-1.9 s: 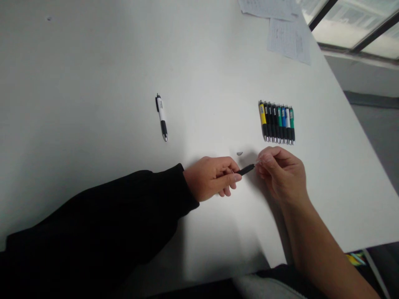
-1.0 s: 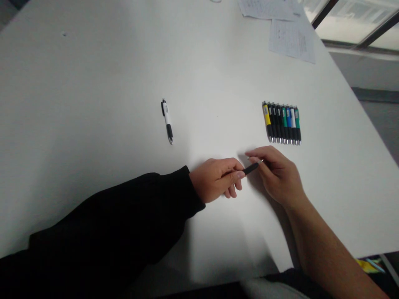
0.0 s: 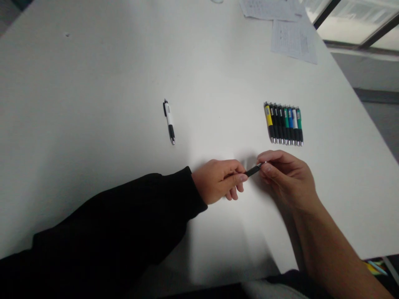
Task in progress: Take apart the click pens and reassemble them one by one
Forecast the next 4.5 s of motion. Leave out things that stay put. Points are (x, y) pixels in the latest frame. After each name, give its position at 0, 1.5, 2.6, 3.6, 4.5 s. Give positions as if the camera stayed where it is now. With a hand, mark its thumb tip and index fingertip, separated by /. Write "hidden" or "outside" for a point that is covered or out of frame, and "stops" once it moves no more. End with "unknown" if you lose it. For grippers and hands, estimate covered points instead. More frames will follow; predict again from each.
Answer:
black click pen: (247, 174) (249, 182) (237, 149) (217, 140) (238, 118)
left hand: (247, 177)/(244, 184) (249, 187)/(246, 189) (235, 139)/(223, 125) (222, 119)/(220, 108) (195, 114)/(176, 96)
right hand: (261, 166)/(260, 160) (257, 175)/(266, 185) (256, 164)/(252, 183) (220, 160)/(218, 168) (243, 144)/(243, 157)

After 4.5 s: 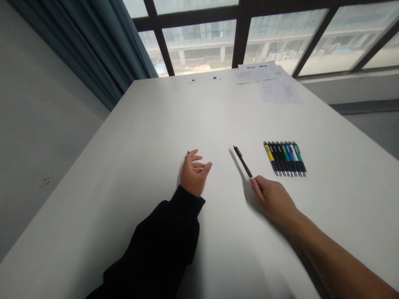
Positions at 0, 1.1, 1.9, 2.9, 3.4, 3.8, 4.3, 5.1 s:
black click pen: (243, 162) (263, 157) stops
white click pen with black grip: (188, 153) (215, 166) (237, 173) (234, 172) stops
left hand: (211, 163)/(198, 151) (213, 171)/(210, 171) (223, 179)/(217, 172) (218, 166)/(212, 174) (217, 166)/(212, 176) (217, 165)/(212, 178) (215, 164)/(212, 181) (217, 163)/(215, 178)
right hand: (251, 181)/(254, 191) (260, 171)/(263, 179) (257, 173)/(258, 172) (255, 172)/(257, 180) (255, 171)/(257, 182) (255, 171)/(256, 183) (255, 171)/(256, 186) (255, 172)/(255, 187)

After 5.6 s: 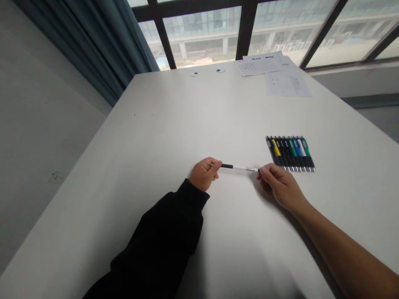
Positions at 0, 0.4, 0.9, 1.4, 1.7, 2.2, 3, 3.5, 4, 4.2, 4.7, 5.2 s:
white click pen with black grip: (239, 168) (244, 168) (225, 180) (224, 181) (226, 182) (228, 185) (227, 185) (228, 189) (228, 192) (228, 193) (228, 203) (236, 216)
left hand: (223, 161)/(220, 168) (228, 171)/(225, 170) (248, 197)/(239, 188) (249, 185)/(239, 180) (247, 181)/(242, 190) (249, 186)/(250, 202) (249, 182)/(245, 201) (250, 187)/(244, 205) (249, 189)/(235, 201) (247, 187)/(237, 201) (248, 191)/(239, 204) (259, 202)/(243, 201)
right hand: (260, 168)/(259, 179) (263, 165)/(264, 169) (248, 189)/(244, 182) (249, 186)/(248, 183) (254, 186)/(252, 185) (256, 192)/(252, 195) (251, 191)/(248, 199) (253, 191)/(249, 201) (250, 184)/(257, 203) (250, 182)/(256, 200) (250, 181)/(258, 202) (249, 182)/(265, 208)

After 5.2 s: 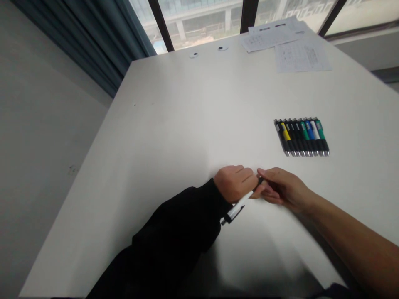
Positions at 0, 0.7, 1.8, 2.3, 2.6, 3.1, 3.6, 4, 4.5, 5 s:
white click pen with black grip: (243, 202) (232, 177) (232, 168) (228, 164) (227, 163) (226, 162) (228, 165) (227, 163) (222, 161) (223, 161)
silver cone pen tip: hidden hidden (260, 169) (259, 167) (261, 167) (265, 164) stops
left hand: (267, 188)/(250, 188) (253, 170)/(248, 189) (253, 162)/(257, 179) (250, 157)/(254, 175) (246, 158)/(256, 171) (242, 157)/(253, 168) (250, 158)/(257, 171) (248, 157)/(254, 169) (242, 157)/(249, 166) (243, 157)/(250, 166)
right hand: (257, 168)/(274, 195) (257, 179)/(255, 177) (260, 175)/(258, 167) (261, 172)/(261, 168) (262, 172)/(260, 166) (267, 165)/(262, 163) (263, 174)/(262, 174) (267, 170)/(268, 172) (272, 169)/(273, 170) (271, 166)/(273, 166)

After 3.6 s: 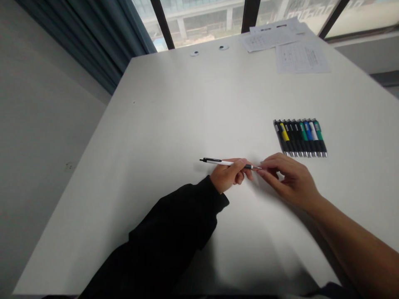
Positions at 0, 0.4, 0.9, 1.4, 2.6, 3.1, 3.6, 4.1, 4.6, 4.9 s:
white click pen with black grip: (227, 164) (226, 162) (221, 160) (222, 160) (220, 159) (221, 159) (221, 159) (221, 159) (229, 165) (238, 170)
thin ink refill: (257, 168) (258, 167) (254, 164) (255, 164) (264, 171) (263, 166) (263, 165) (264, 165) stops
left hand: (248, 158)/(255, 171) (246, 157)/(252, 168) (241, 156)/(247, 166) (242, 156)/(248, 166) (240, 153)/(246, 163) (241, 154)/(247, 163) (241, 154)/(247, 164) (242, 154)/(248, 164) (253, 158)/(257, 171) (257, 170)/(263, 182)
right hand: (261, 174)/(260, 173) (265, 170)/(266, 172) (271, 169)/(271, 170) (269, 166)/(271, 166) (275, 171)/(276, 169) (275, 169)/(277, 170) (276, 168)/(277, 169) (276, 168)/(277, 169) (271, 173)/(270, 165) (264, 178)/(261, 177)

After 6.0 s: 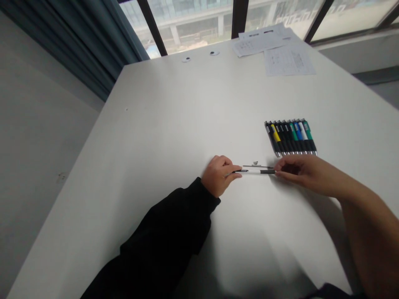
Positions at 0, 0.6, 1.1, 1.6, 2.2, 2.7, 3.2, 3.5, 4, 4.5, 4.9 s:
white click pen with black grip: (254, 171) (255, 168) (254, 167) (253, 166) (252, 165) (238, 163) (242, 184) (244, 195) (244, 197) (246, 193) (246, 192)
thin ink refill: (258, 166) hidden hidden hidden hidden (258, 166) (268, 155) (280, 163) (281, 166) hidden hidden
left hand: (242, 174)/(241, 169) (237, 171)/(239, 167) (234, 169)/(235, 165) (236, 169)/(237, 162) (249, 179)/(249, 167) (240, 164)/(239, 163) (247, 181)/(251, 178) (255, 193)/(253, 195) (254, 195)/(256, 197) (257, 193)/(257, 192) (257, 193)/(256, 188)
right hand: (274, 174)/(278, 176) (274, 171)/(278, 172) (275, 171)/(279, 172) (274, 172)/(277, 168) (271, 171)/(274, 172) (269, 168)/(269, 167) (279, 163)/(282, 163) (298, 153)/(296, 152) (293, 150)/(293, 154) (266, 180)/(264, 177) (263, 183)/(256, 166)

